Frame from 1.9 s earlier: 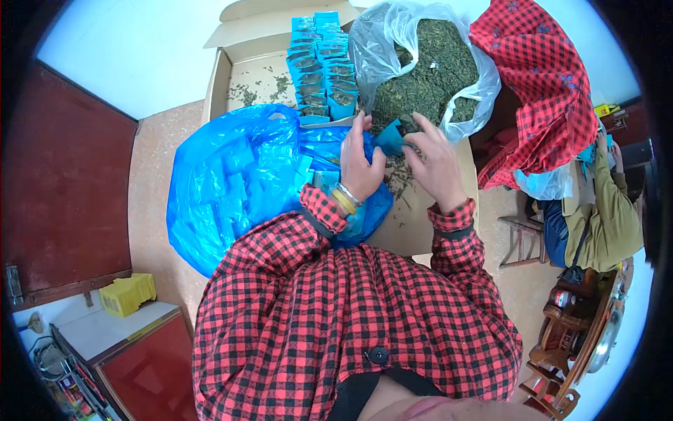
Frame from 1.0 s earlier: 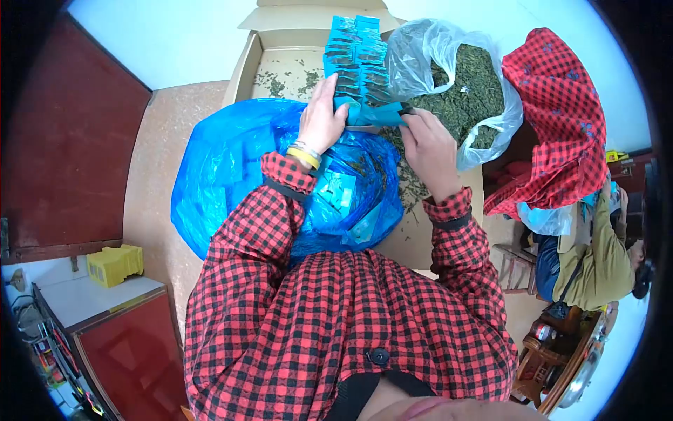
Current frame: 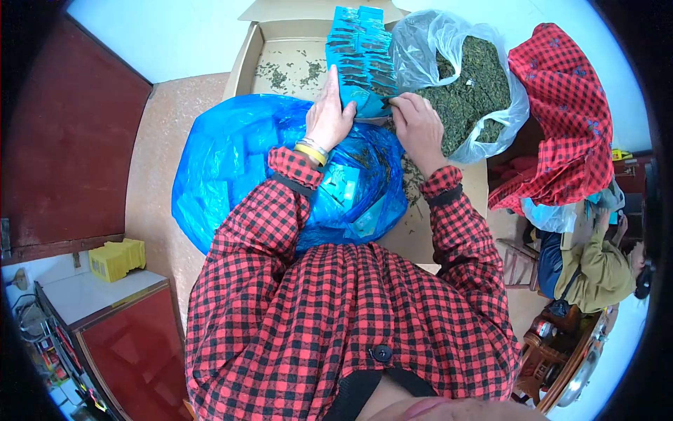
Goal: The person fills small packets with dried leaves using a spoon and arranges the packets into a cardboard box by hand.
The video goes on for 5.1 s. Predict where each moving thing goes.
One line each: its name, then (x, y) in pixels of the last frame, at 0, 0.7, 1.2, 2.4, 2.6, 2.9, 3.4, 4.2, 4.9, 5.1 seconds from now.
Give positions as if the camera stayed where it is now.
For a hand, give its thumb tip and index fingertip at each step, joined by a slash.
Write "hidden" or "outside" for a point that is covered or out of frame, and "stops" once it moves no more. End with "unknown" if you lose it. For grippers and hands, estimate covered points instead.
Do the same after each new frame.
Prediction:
small teal packet: hidden hidden hidden (347, 165) (376, 158) (387, 155) (405, 157) (413, 153) (412, 145) (412, 142)
clear plastic spoon: hidden (431, 138) (431, 138) (431, 138) (431, 138) (431, 138) (431, 138) (431, 138) (425, 133) (437, 122)
left hand: (353, 106)/(326, 66) (349, 115)/(325, 78) (353, 121)/(346, 92) (340, 129)/(343, 117) (364, 148)/(368, 127) (385, 163)/(368, 136) (412, 170)/(408, 136) (410, 162)/(414, 130) unknown
right hand: (395, 111)/(393, 103) (353, 188)/(356, 161) (384, 170)/(385, 162) (356, 160)/(353, 149) (397, 160)/(394, 150) (416, 171)/(413, 162) (419, 175)/(418, 165) (414, 161)/(419, 153) (432, 145)/(430, 140) (445, 132)/(441, 129)

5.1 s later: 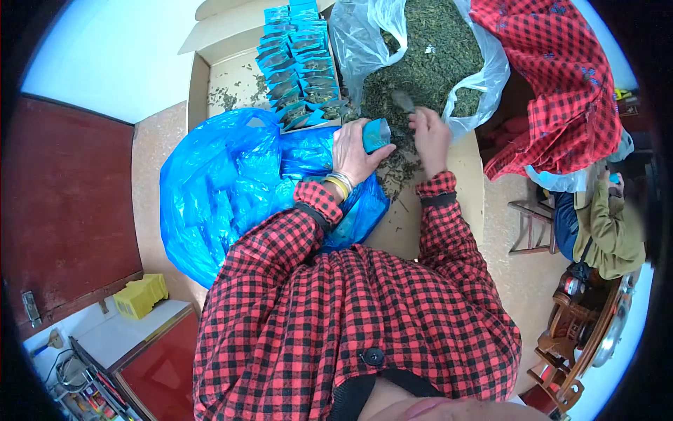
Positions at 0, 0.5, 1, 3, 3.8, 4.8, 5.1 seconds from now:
clear plastic spoon: (405, 102) (403, 114) (400, 112) (413, 117) (408, 135) (407, 118) (407, 133)
right hand: (414, 113)/(411, 110) (420, 137)/(418, 129) (416, 124)/(411, 120) (429, 127)/(429, 120) (426, 134)/(422, 135) (427, 139)/(426, 130) (421, 138)/(420, 135)

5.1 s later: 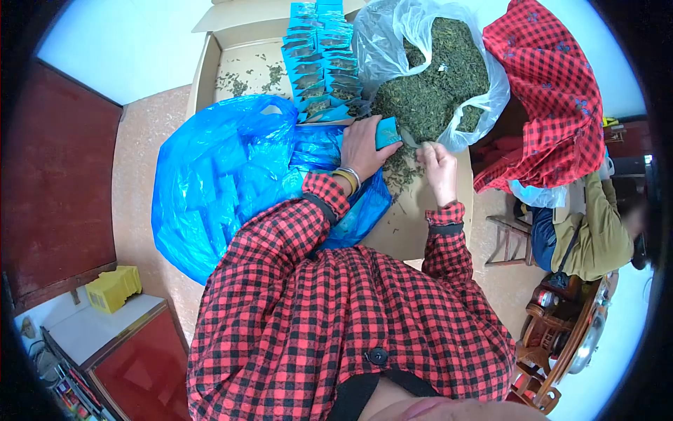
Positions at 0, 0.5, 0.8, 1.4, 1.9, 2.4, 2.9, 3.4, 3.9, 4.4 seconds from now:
clear plastic spoon: (410, 141) (417, 115) (415, 131) (411, 129) (402, 140) (412, 130) (401, 124) (413, 120) (402, 152) (421, 133)
right hand: (425, 146)/(423, 144) (432, 118)/(430, 119) (434, 141)/(432, 136) (425, 146)/(425, 137) (406, 154)/(403, 145) (428, 145)/(425, 136) (415, 133)/(410, 127) (427, 143)/(428, 131) (417, 159)/(416, 151) (436, 146)/(430, 140)

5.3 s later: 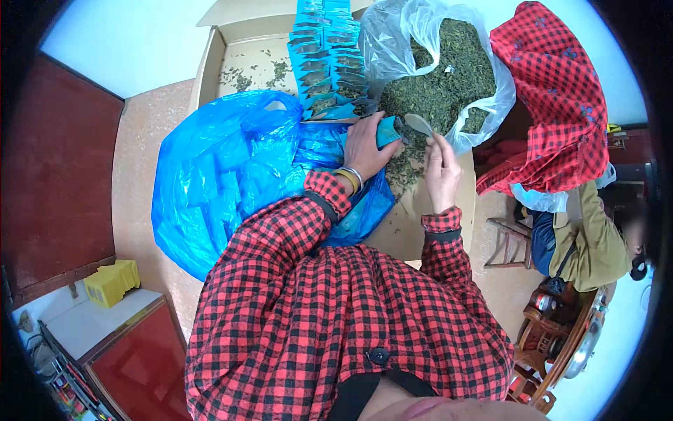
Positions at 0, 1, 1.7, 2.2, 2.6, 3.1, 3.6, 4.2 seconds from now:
small teal packet: (388, 131) (403, 144) (416, 134) (411, 138) (409, 135) (406, 136) (406, 140) (333, 104)
clear plastic spoon: (420, 124) (412, 143) stops
left hand: (398, 142)/(380, 111) (404, 162)/(389, 115) (398, 160)/(393, 123) (395, 149)/(395, 121) (386, 149)/(385, 125) (388, 146)/(389, 125) (393, 149)/(395, 125) (306, 113)/(299, 82)
right hand: (430, 148)/(432, 135) (404, 155)/(422, 127) (404, 147)/(407, 129) (405, 142)/(411, 124) (402, 151)/(406, 130) (402, 147)/(405, 129) (405, 150)/(407, 134) (352, 119)/(354, 100)

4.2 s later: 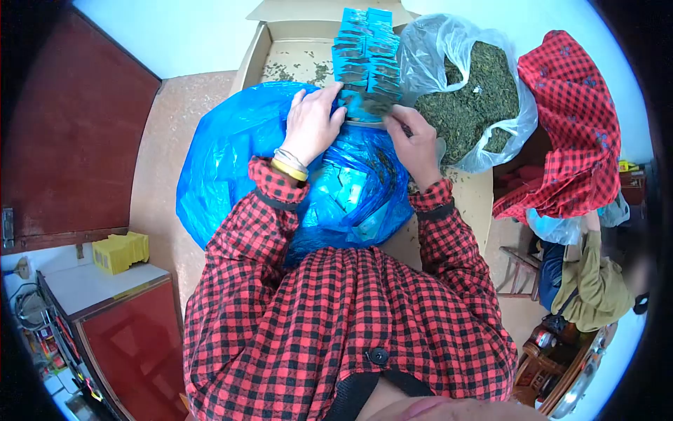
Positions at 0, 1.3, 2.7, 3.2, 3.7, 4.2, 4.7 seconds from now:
row of filled teal packets: (351, 55) (351, 55) (351, 55) (331, 73) (330, 72) (331, 76) (334, 77)
left hand: (342, 111)/(339, 83) (346, 106)/(329, 69) (345, 117)/(336, 101) (290, 48)/(281, 46) (293, 46)/(295, 51) (311, 29)/(310, 34) (326, 35)/(322, 44)
right hand: (384, 122)/(387, 106) (375, 153)/(372, 143) (371, 119)/(363, 102) (421, 169)/(420, 152) (420, 174)/(419, 161) (419, 174)/(416, 163) (416, 173)/(412, 163)

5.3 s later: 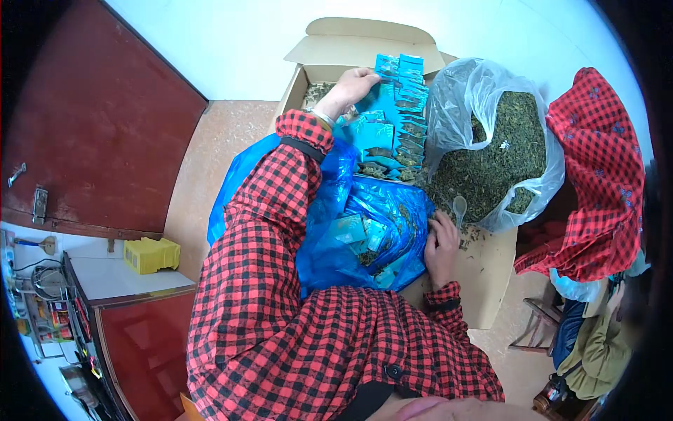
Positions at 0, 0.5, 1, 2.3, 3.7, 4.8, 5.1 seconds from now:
row of filled teal packets: (373, 118) (381, 116) (365, 112) (364, 109) (364, 104) (370, 100) (367, 96)
small teal packet: hidden hidden hidden (328, 119) (328, 119) (338, 118) (376, 132)
left hand: (379, 78)/(381, 81) (380, 66)/(381, 61) (370, 60)/(381, 62) (389, 106)/(396, 99) (387, 131)/(373, 89) (323, 111)/(326, 105) (361, 128)/(370, 125)
right hand: (434, 233)/(431, 222) (434, 233)/(432, 222) (392, 102)/(389, 92) (402, 100)/(397, 81) (393, 113)/(391, 93) (399, 110)/(399, 96) (398, 109)/(395, 96)

